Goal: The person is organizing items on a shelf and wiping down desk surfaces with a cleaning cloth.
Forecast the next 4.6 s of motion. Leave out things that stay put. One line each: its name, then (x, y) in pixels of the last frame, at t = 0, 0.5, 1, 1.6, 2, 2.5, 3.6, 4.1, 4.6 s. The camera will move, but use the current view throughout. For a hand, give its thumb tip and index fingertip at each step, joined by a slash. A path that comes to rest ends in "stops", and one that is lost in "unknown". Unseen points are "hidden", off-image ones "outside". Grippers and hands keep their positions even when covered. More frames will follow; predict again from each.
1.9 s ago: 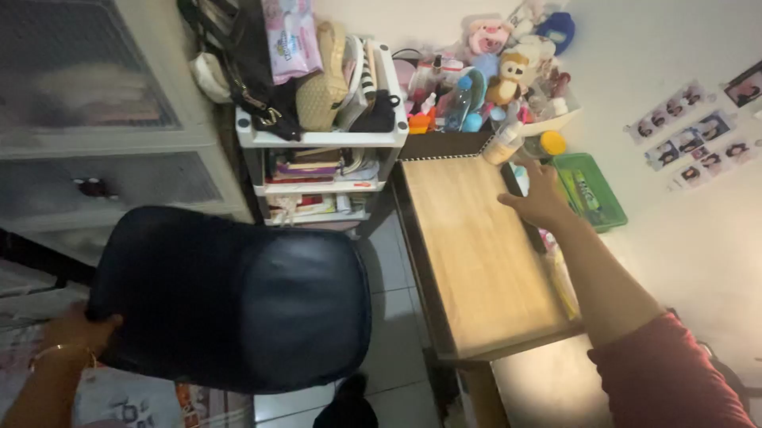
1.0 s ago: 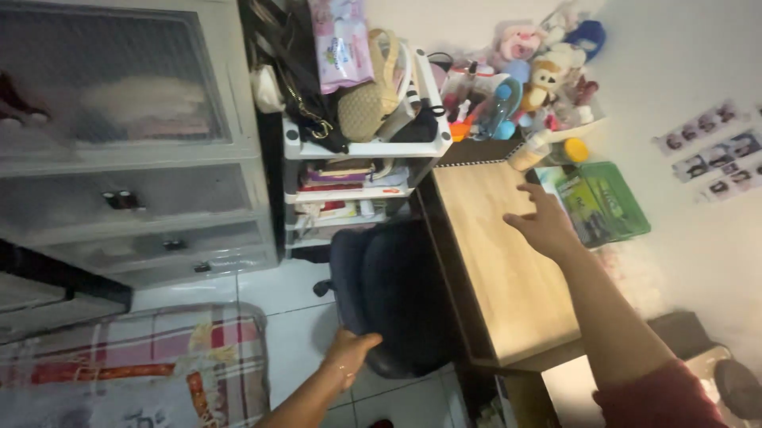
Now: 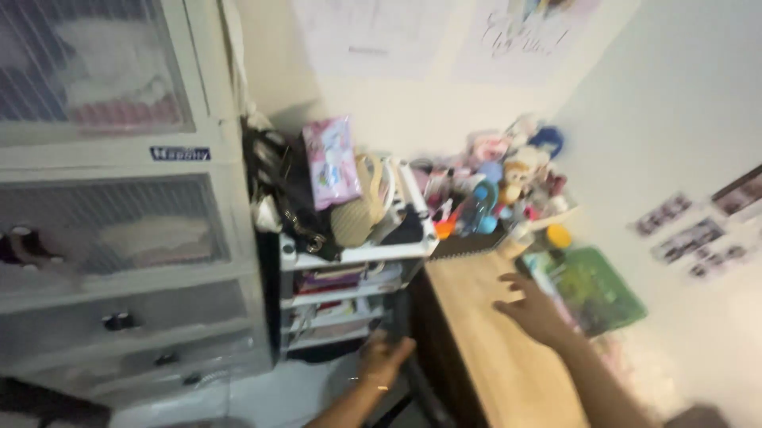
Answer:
pink wet wipes pack: (332, 162) (310, 143) (302, 125) (349, 115) (340, 155) (339, 187) (413, 134) (371, 120) (271, 163)
black handbag: (288, 196) (266, 180) (275, 150) (309, 128) (310, 123) (308, 151) (371, 97) (315, 94) (248, 149)
white handbag: (267, 214) (267, 214) (267, 214) (267, 214) (267, 214) (264, 159) (279, 138) (300, 209) (307, 170)
left hand: (411, 344)/(398, 340) (294, 227)/(278, 247) (318, 202)/(283, 193) (330, 197)/(321, 175) (325, 207)/(324, 172) (303, 185)/(276, 192) (284, 178)/(258, 173) (326, 221)/(311, 214) (320, 223)/(300, 208)
right hand: (494, 309)/(502, 283) (326, 193)/(336, 162) (312, 155)/(334, 139) (348, 143)/(356, 130) (310, 159)/(337, 136) (314, 184)/(332, 170) (401, 116)/(402, 107) (353, 111)/(352, 97) (240, 164)/(260, 156)

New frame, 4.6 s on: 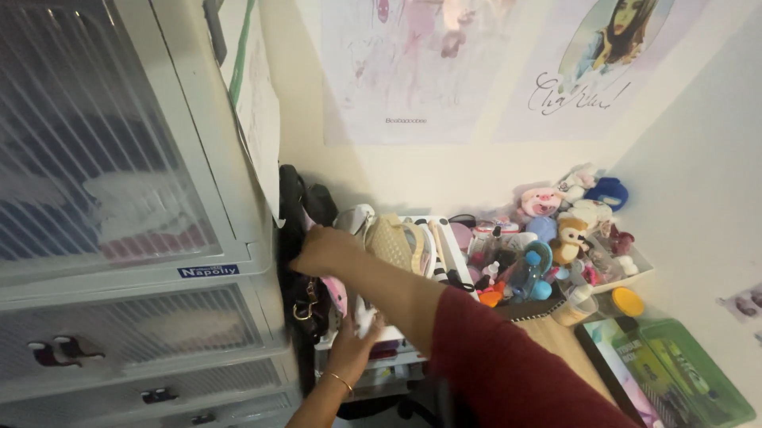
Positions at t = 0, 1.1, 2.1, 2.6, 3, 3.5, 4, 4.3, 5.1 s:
pink wet wipes pack: (329, 279) (359, 226) (411, 212) (418, 207) (417, 218) (415, 240) (407, 232) (408, 226) (353, 246)
black handbag: (302, 256) (301, 249) (317, 222) stops
white handbag: (357, 256) (349, 280) (363, 262) (366, 225) (366, 225) (366, 225) (366, 225) (365, 257) (339, 238)
beige woven bag: (391, 244) (391, 244) (391, 244) (391, 244) (391, 244) (391, 244) (391, 244) (391, 244) (406, 218)
white wet wipe: hidden hidden hidden hidden hidden (439, 205) (452, 217) (439, 223) (416, 233)
left hand: (373, 317)/(350, 296) (313, 336)/(299, 324) (374, 227)/(373, 234) (419, 224)/(407, 209) (420, 228)/(406, 212) (413, 232)/(392, 211) (407, 220)/(398, 212) (357, 204)/(342, 198) (422, 288)/(429, 268)
right hand: (293, 267)/(312, 250) (355, 238)/(361, 202) (427, 228)/(437, 178) (430, 215)/(435, 212) (432, 218)/(438, 219) (461, 209)/(464, 199) (442, 211)/(449, 215) (408, 228)/(419, 217) (410, 247)/(423, 238)

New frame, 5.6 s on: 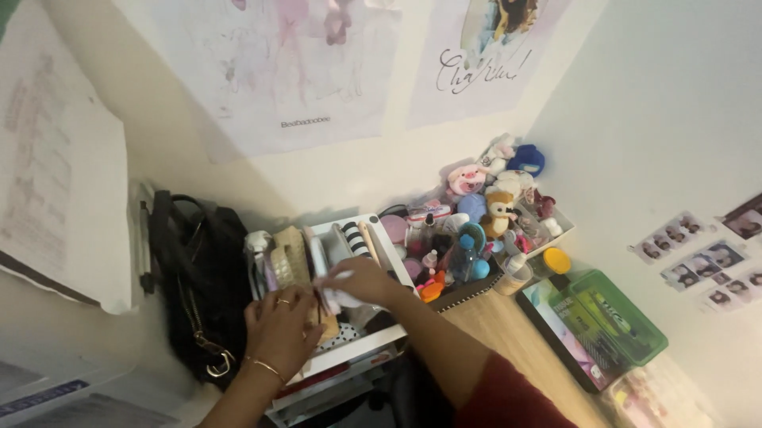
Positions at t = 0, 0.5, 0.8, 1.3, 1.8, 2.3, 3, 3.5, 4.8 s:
beige woven bag: (293, 271) (297, 261) (302, 258) (298, 264) (288, 278) (288, 278) (288, 278) (288, 278) hidden
black and white striped pouch: (357, 244) (357, 244) (357, 244) (352, 262) (345, 266) stops
white wet wipe: (327, 283) (329, 291) (346, 306) (361, 300) (376, 294) (391, 289) (468, 369) stops
clear bottle with blue cap: (461, 258) (461, 258) (461, 258) (461, 258) (461, 258) (461, 258) (461, 258) (503, 254) (547, 251)
left hand: (317, 335)/(316, 295) (334, 313)/(321, 293) (350, 316)/(346, 272) (356, 325)/(357, 272) (364, 316)/(360, 279) (402, 311)/(397, 293) (465, 273)/(461, 270) (476, 250)/(461, 258) (488, 267)/(493, 264)
right hand: (320, 286)/(334, 282) (348, 301)/(352, 291) (348, 313)/(348, 299) (361, 295)/(371, 272) (392, 308)/(399, 298) (405, 282)/(409, 278) (492, 293)/(511, 271) (504, 257)/(510, 247) (564, 246)/(575, 240)

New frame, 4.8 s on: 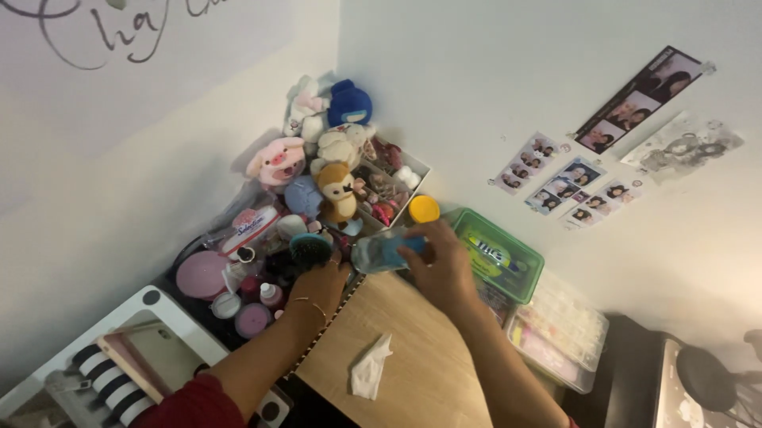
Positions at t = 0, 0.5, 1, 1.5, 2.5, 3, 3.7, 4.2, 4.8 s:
white wet wipe: (370, 367) (370, 367) (370, 367) (370, 367) (370, 367) (351, 353) outside (522, 373) (542, 384)
clear bottle with blue cap: (387, 252) (348, 254) stops
round yellow lid: (424, 209) (424, 209) (424, 209) (408, 220) (367, 245) (386, 240) stops
left hand: (333, 283)/(339, 273) (332, 283)/(338, 275) (338, 299)/(328, 267) (347, 285)/(337, 270) (373, 320)/(372, 313) (371, 315)/(367, 306) (416, 358)/(416, 348) (432, 380)/(431, 369) (517, 357)/(514, 362)
right hand: (402, 249)/(413, 234) (347, 253)/(346, 231) (394, 218)/(399, 212) (402, 218)/(422, 194) (354, 264)/(390, 215) (341, 359)/(368, 323) (469, 424)/(513, 424) (533, 407)/(547, 378) (552, 399)/(556, 397)

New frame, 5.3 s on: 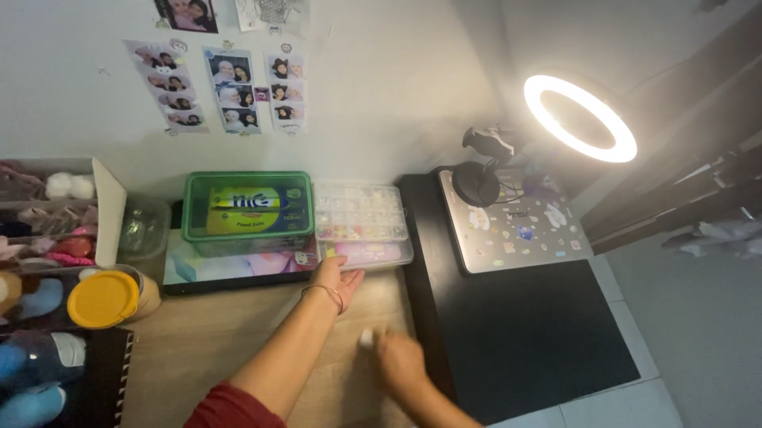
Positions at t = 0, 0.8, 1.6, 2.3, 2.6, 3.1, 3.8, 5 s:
white wet wipe: (368, 339) (438, 314) (523, 304) (622, 321) (518, 297) (503, 291) stops
teal charger with white cable: hidden hidden hidden (700, 187) (700, 187) (692, 171) (748, 187) outside
purple wrapper: (542, 188) (542, 188) (542, 188) (542, 188) (542, 188) (530, 189) (558, 193) (559, 242)
left hand: (344, 257)/(348, 257) (358, 284)/(359, 284) (414, 301)/(410, 295) (520, 292)/(511, 285) (501, 291)/(494, 285) (548, 262)/(538, 262) (619, 214)/(617, 181) (646, 215)/(626, 204)
right hand: (383, 346)/(383, 343) (449, 334)/(439, 320) (515, 355)/(530, 315) (646, 346)/(630, 327) (556, 330)/(544, 300) (608, 172)/(604, 164) (621, 204)/(623, 195) (666, 207)/(657, 206)

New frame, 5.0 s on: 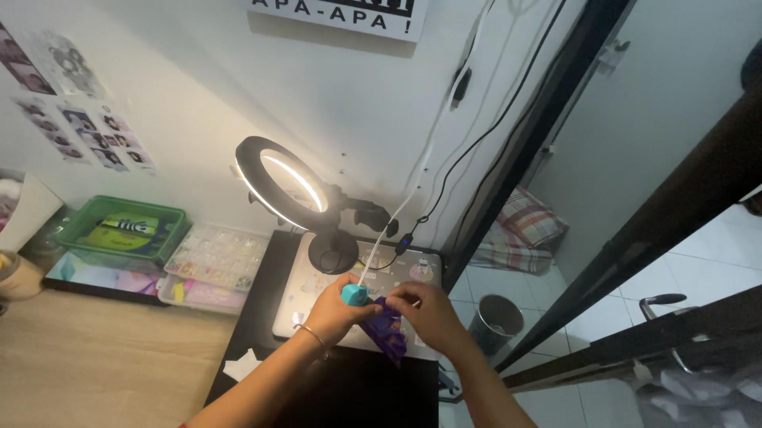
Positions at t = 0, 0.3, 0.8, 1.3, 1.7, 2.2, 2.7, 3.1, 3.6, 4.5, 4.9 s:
teal charger with white cable: (354, 294) (359, 299) (375, 307) (337, 274) (334, 272) (321, 271) (316, 270) (310, 272) (320, 279) (315, 282) (322, 285)
purple wrapper: (386, 329) (379, 334) (381, 331) (362, 301) (374, 302) (374, 298) (379, 291) (383, 280) (374, 309) (358, 318) (359, 320)
left hand: (379, 309)/(363, 293) (378, 312)/(367, 295) (385, 313)/(379, 299) (362, 279)/(346, 271) (363, 277)/(350, 270) (361, 274)/(347, 266) (356, 279)/(345, 271) (351, 271)/(336, 270) (359, 286)/(360, 274) (355, 296)/(347, 283) (359, 293)/(354, 283)
right hand: (390, 303)/(390, 301) (384, 307)/(383, 303) (385, 305)/(385, 314) (432, 309)/(432, 317) (478, 377)/(479, 377) (380, 313)/(384, 296) (387, 294)/(384, 296) (386, 289)/(394, 276) (372, 278)/(374, 273) (367, 299)/(372, 308) (370, 307)/(378, 305)

